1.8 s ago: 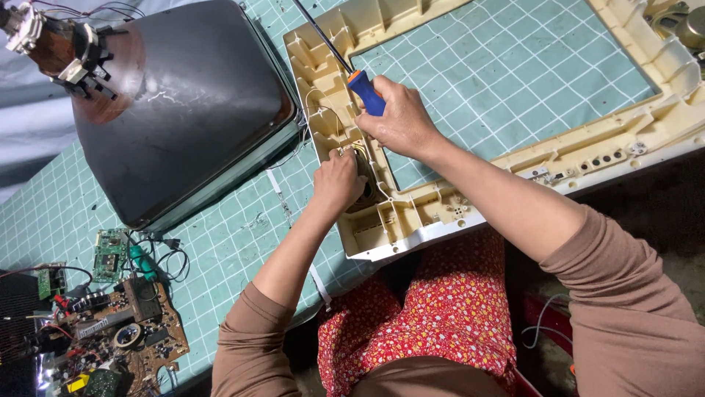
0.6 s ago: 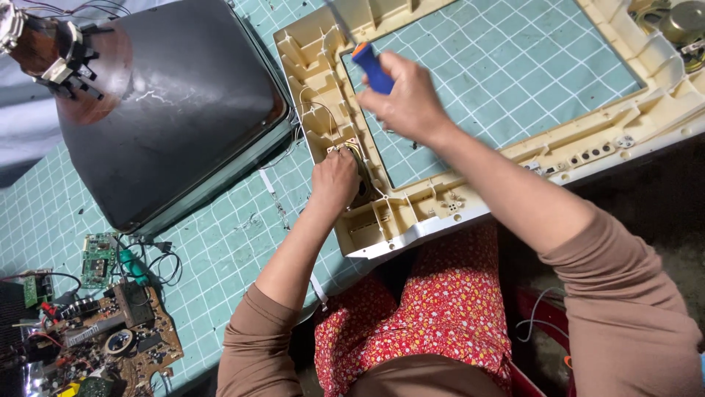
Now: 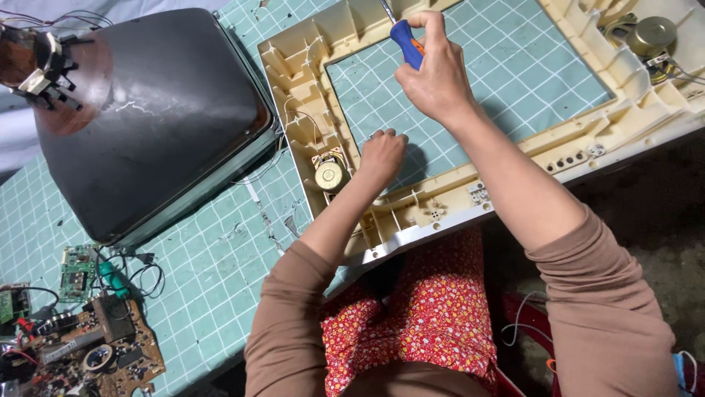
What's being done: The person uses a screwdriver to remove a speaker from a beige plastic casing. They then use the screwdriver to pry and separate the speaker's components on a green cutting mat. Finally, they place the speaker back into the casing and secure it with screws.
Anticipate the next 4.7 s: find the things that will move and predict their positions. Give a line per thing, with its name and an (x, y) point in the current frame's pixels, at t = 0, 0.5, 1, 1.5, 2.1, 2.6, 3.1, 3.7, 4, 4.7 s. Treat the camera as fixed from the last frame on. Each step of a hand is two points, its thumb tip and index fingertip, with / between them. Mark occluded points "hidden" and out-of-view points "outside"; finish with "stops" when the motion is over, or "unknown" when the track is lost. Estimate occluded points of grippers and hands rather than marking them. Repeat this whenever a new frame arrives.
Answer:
blue and orange screwdriver: (402, 34) (390, 37) (377, 47) (336, 143) (336, 153) (328, 161) (330, 156) (335, 118) (359, 100) (350, 108)
small metal screw: hidden hidden hidden (268, 187) (275, 188) (273, 187) (273, 189) (285, 166) (304, 158) hidden
left hand: (395, 147)/(397, 148) (405, 145)/(406, 146) (315, 143)/(317, 134) (266, 193)/(267, 185) (271, 190)/(275, 184) (267, 187)/(274, 182) (265, 189)/(275, 185) (274, 166)/(286, 166) (302, 162)/(304, 161) (345, 146)/(336, 144)
right hand: (410, 69)/(410, 28) (405, 70)/(399, 30) (390, 68)/(387, 40) (353, 139)/(348, 129) (353, 148)/(348, 141) (350, 167)/(339, 154) (357, 157)/(348, 136) (358, 94)/(363, 74) (379, 56)/(391, 47) (348, 89)/(359, 69)

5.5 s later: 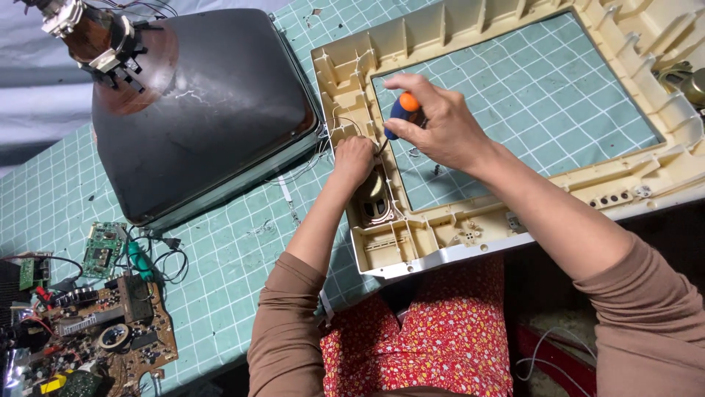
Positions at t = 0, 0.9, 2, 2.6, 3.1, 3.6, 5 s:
blue and orange screwdriver: (395, 124) (370, 109) (369, 112) (366, 107) (360, 105) (358, 105) (355, 113)
left hand: (372, 157)/(369, 156) (381, 144)/(370, 140) (377, 142)/(375, 140) (377, 142)/(374, 142) (374, 142)/(373, 141) (371, 143)/(373, 143) (372, 146)/(372, 147)
right hand: (386, 121)/(387, 87) (349, 103)/(366, 73) (353, 98)/(369, 71) (356, 99)/(360, 66) (359, 96)/(351, 59) (360, 97)/(345, 57) (346, 101)/(347, 71)

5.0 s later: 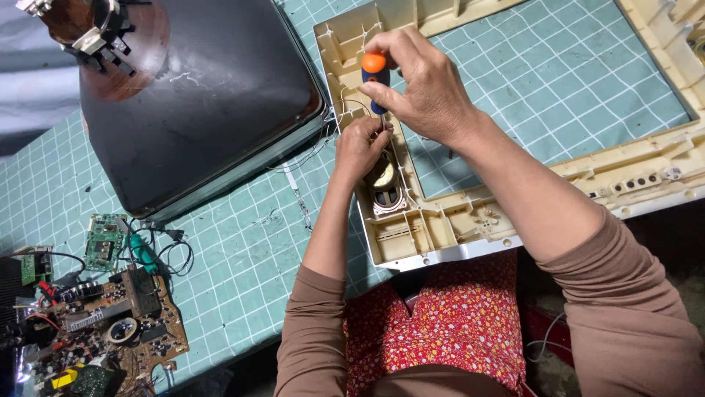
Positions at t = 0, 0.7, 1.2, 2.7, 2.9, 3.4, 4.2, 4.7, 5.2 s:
right hand: (367, 85)/(370, 51) (379, 79)/(360, 39) (374, 85)/(361, 50) (377, 92)/(362, 38) (366, 97)/(375, 53) (371, 90)/(373, 52) (378, 90)/(368, 56) (382, 88)/(365, 56) (371, 95)/(382, 57)

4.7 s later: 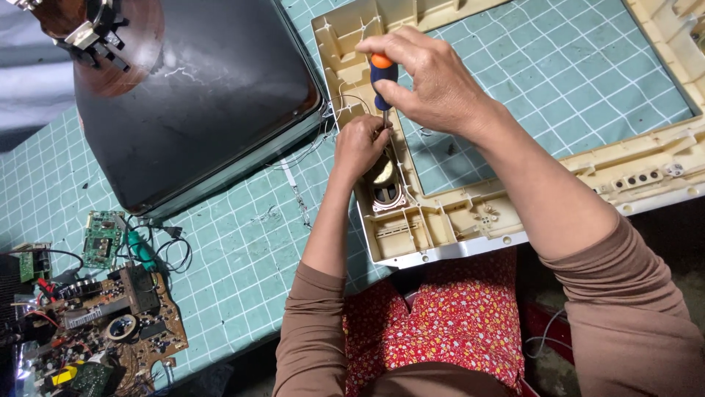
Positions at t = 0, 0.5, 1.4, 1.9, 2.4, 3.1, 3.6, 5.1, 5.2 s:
blue and orange screwdriver: (382, 95) (382, 98) (376, 101) (391, 63) (461, 13) (463, 20) (456, 23) hidden (439, 32)
left hand: (388, 133)/(384, 133) (386, 132)/(385, 131) (386, 133)/(381, 135) (388, 133)/(380, 135) (434, 137)/(433, 140) (442, 144)/(446, 145) (456, 176)/(451, 167) (336, 127)/(338, 122) (329, 129)/(331, 125)
right hand: (381, 83)/(364, 50) (369, 90)/(380, 51) (370, 92)/(369, 57) (375, 53)/(386, 30) outside outside outside unknown

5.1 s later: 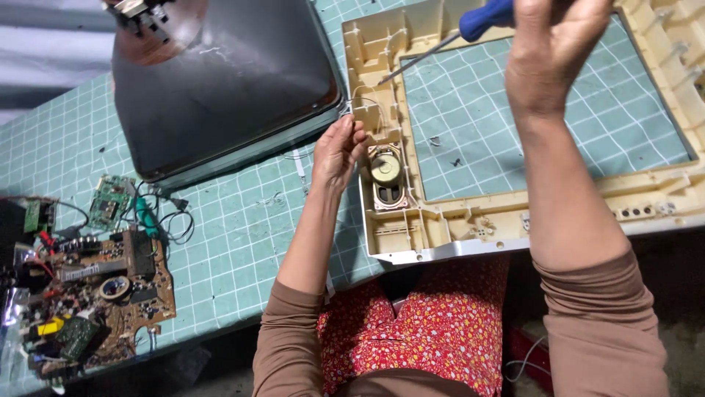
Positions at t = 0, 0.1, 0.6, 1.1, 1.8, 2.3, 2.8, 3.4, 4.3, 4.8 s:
blue and orange screwdriver: hidden (458, 37) (423, 60) (421, 60) (422, 60) (417, 64) (430, 64) (405, 86) (390, 103) (389, 102)
small metal screw: (351, 116) (348, 119) (350, 120) (351, 119) (351, 119) (350, 123) (366, 131) hidden hidden hidden
left hand: (351, 121)/(354, 117) (344, 123)/(347, 120) (346, 127)/(347, 119) (346, 127)/(346, 121) (346, 126)/(346, 121) (346, 127)/(347, 123) (367, 137)/(367, 135) (375, 142)/(373, 140) (364, 138)/(368, 144) (366, 134)/(369, 137)

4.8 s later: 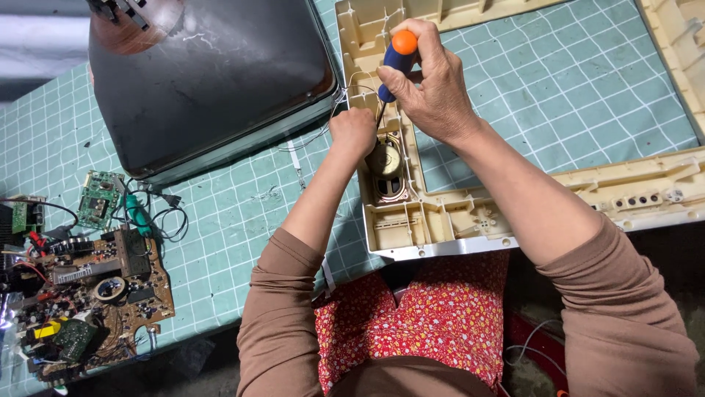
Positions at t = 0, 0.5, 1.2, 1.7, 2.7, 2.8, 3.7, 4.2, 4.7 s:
blue and orange screwdriver: (389, 88) (385, 89) (388, 90) (388, 92) (375, 94) (371, 93) (364, 104) stops
left hand: (363, 120)/(366, 123) (365, 121)/(368, 122) (371, 132)/(370, 123) (372, 134)/(369, 122) (414, 235)/(416, 223) (415, 234)/(416, 227) (410, 236)/(413, 230) stops
right hand: (380, 68)/(396, 35) (378, 68)/(394, 35) (385, 68)/(398, 36) (385, 70)/(398, 40) (365, 70)/(376, 47) (371, 76)/(370, 50) (356, 73)/(362, 62) (365, 74)/(362, 57) (370, 74)/(356, 55)

